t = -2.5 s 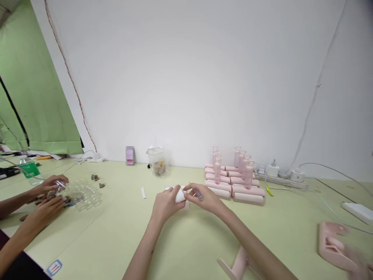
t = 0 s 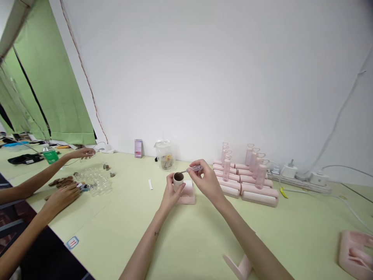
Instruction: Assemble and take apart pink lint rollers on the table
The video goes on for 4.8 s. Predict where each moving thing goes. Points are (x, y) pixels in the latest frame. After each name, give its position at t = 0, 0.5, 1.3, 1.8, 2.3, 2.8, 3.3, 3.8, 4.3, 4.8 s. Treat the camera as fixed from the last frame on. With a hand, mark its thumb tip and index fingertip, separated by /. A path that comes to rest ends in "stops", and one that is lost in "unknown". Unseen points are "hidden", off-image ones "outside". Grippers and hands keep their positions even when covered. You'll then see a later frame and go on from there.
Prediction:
slim screwdriver with clear handle: (192, 170) (191, 182) (210, 158) (265, 175) outside outside hidden hidden hidden hidden
white lint roll: (178, 182) (183, 185) (184, 183) (177, 193) (179, 192) (179, 192) (179, 192) (179, 192) (173, 189) (174, 189)
pink roller frame: (243, 267) (243, 267) (243, 267) (243, 267) (250, 235) (245, 234) (306, 238) (332, 241) stops
white lint roll: (259, 198) (259, 198) (259, 198) (259, 198) (259, 198) (259, 198) (259, 198) (259, 198) (255, 199) (251, 234)
pink roller frame: (259, 190) (259, 190) (259, 190) (259, 190) (259, 190) (259, 190) (259, 190) (259, 190) (256, 193) (252, 224)
translucent pink roller cover: (259, 202) (259, 202) (259, 202) (259, 202) (259, 202) (259, 202) (259, 202) (259, 202) (254, 203) (251, 240)
clear tube handle: (261, 177) (261, 177) (261, 177) (261, 177) (261, 177) (261, 177) (261, 177) (261, 177) (260, 180) (254, 210)
pink heart-loop handle cap: (263, 163) (263, 163) (263, 163) (263, 163) (263, 163) (263, 163) (263, 163) (263, 163) (264, 167) (258, 195)
left hand: (183, 183)/(177, 175) (186, 189)/(184, 179) (183, 189)/(183, 176) (198, 200)/(199, 188) (255, 241)/(252, 237) (245, 239)/(245, 236) (320, 229)/(311, 223) (286, 235)/(277, 216) (187, 194)/(188, 183) (243, 239)/(232, 203)
right hand: (189, 170)/(190, 169) (183, 182)/(185, 183) (221, 151)/(222, 155) (283, 164)/(277, 167) (257, 269)/(253, 259) outside outside (336, 213)/(343, 214) (263, 198)/(263, 192) (249, 222)/(254, 217)

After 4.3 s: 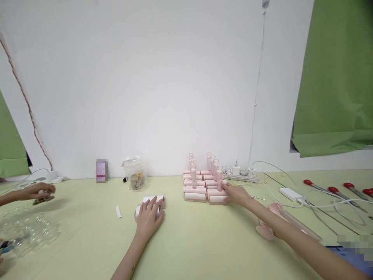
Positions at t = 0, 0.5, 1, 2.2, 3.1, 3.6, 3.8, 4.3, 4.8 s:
slim screwdriver with clear handle: hidden hidden hidden (256, 225) (261, 263) (273, 221) (279, 216) (259, 235) (244, 266)
white lint roll: (219, 199) (218, 231) (200, 234) (187, 246) (184, 246) (190, 248) (193, 250) (194, 259) (199, 258)
pink roller frame: (219, 193) (217, 222) (213, 237) (197, 242) (195, 241) (201, 246) (204, 248) (205, 255) (212, 252)
translucent pink roller cover: (219, 202) (219, 237) hidden (215, 225) stops
clear tube handle: (219, 181) (217, 208) (240, 227) (217, 233) (224, 252) (224, 249) (223, 243) (224, 245) (231, 265)
pink heart-loop handle cap: (220, 170) (217, 195) (276, 221) (240, 229) (249, 263) (279, 250) (288, 245) (283, 239) (283, 239)
left hand: (162, 211)/(162, 199) (214, 239)/(202, 208) (182, 214)/(196, 218) (187, 240)/(200, 236) (180, 250)/(196, 254) (187, 235)/(202, 233) (187, 233)/(199, 231) (194, 241)/(202, 235) (204, 273)/(213, 251)
right hand: (224, 196)/(223, 191) (216, 221)/(219, 215) (230, 240)/(224, 228) (239, 221)/(238, 228) (238, 244)/(260, 276) (261, 217)/(262, 219) (269, 218)/(265, 215) (238, 226)/(227, 217) (227, 259)/(241, 275)

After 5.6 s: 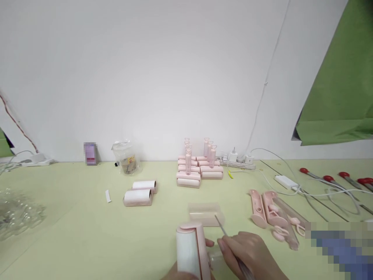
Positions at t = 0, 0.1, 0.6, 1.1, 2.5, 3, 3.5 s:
slim screwdriver with clear handle: (234, 250) (232, 252) (250, 195) (238, 192) (230, 262) (205, 241) (237, 251)
white lint roll: (188, 254) (188, 258) (181, 244) (181, 243) (190, 254) (186, 246) (178, 232)
pink roller frame: (202, 251) (204, 255) (194, 244) (193, 242) (204, 258) (202, 261) (223, 263)
clear tube handle: (217, 258) (222, 263) (236, 191) (239, 198) (248, 199) stops
left hand: outside/(209, 243) (199, 275)/(208, 244) (187, 246)/(205, 265) (190, 244)/(192, 229) (207, 265)/(204, 238) (203, 253)/(195, 236) (187, 228)/(182, 215)
right hand: (222, 238)/(232, 261) (223, 246)/(231, 268) (236, 188)/(242, 195) (236, 194)/(235, 193) (213, 251)/(199, 240) (214, 262)/(197, 250) (225, 242)/(210, 227)

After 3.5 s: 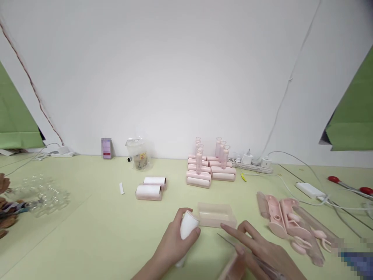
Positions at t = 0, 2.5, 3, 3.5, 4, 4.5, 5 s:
slim screwdriver with clear handle: (251, 257) hidden hidden outside outside (240, 279) (249, 271)
white lint roll: (188, 229) (191, 233) (192, 233) (191, 232) (193, 232) (194, 233) (197, 227)
pink roller frame: (233, 267) outside outside outside (231, 261) stops
left hand: (197, 227)/(192, 213) (201, 233)/(195, 220) (200, 233)/(195, 220) (200, 234)/(192, 216) (196, 236)/(194, 216) (200, 240)/(197, 218) (203, 232)/(200, 214)

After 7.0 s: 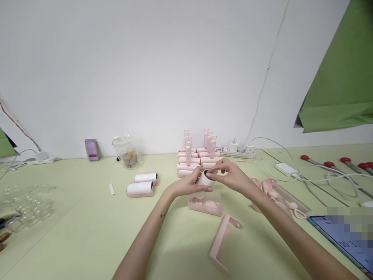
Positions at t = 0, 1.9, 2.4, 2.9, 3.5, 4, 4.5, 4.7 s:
slim screwdriver with clear handle: (217, 171) hidden (218, 174) hidden hidden (276, 203) (277, 216) (264, 210)
white lint roll: (205, 180) (136, 195) stops
pink roller frame: (220, 241) (230, 199) (239, 193) stops
white lint roll: (185, 173) (185, 173) (188, 174) (196, 207) (183, 228) (176, 219) (179, 224) (178, 228)
pink roller frame with clear handle: (188, 166) (188, 166) (188, 168) (196, 198) (195, 229) (187, 217) (190, 222) (190, 226)
translucent pink roller cover: (189, 176) (189, 176) (187, 177) (197, 211) (191, 194) stops
pink heart-loop handle cap: (188, 143) (188, 143) (188, 143) (195, 171) (253, 227) (231, 203) (236, 208) (239, 214)
left hand: (213, 190)/(210, 177) (239, 225)/(232, 202) (206, 208)/(193, 185) (193, 210)/(183, 186) (182, 199)/(202, 206) (184, 204)/(189, 201) (187, 208)/(194, 207) (179, 215)/(192, 206)

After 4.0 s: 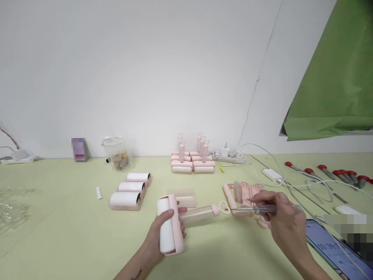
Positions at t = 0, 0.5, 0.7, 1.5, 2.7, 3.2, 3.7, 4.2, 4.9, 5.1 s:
slim screwdriver with clear handle: (262, 208) (263, 221) (251, 215) (265, 215) (227, 228) (216, 240) (209, 250) (201, 246) (212, 238) (207, 222)
white lint roll: (166, 226) (168, 231) (166, 235) (157, 227) (175, 244) (172, 244) (177, 237) (178, 237) (166, 209) (165, 208)
pink roller frame with clear handle: (176, 223) (180, 228) (179, 232) (170, 228) (186, 243) (183, 245) (189, 238) (188, 241) (190, 245) (190, 245)
pink heart-loop handle cap: (221, 208) (225, 213) (228, 219) (242, 218) (241, 207) stops
left hand: (174, 209)/(179, 206) (177, 214)/(184, 213) (169, 221)/(182, 211) (163, 207)/(181, 210) (191, 242)/(197, 227) (186, 242)/(196, 226) (188, 232)/(189, 220) (188, 232)/(187, 215) (178, 210)/(170, 203) (173, 207)/(169, 198)
right hand: (277, 189)/(256, 200) (251, 206)/(246, 221) (232, 206)/(231, 218) (240, 202)/(237, 217) (211, 228)/(206, 231) (204, 232)/(191, 228) (202, 240)/(185, 227) (200, 238)/(187, 228) (202, 230)/(194, 226) (196, 220)/(188, 221)

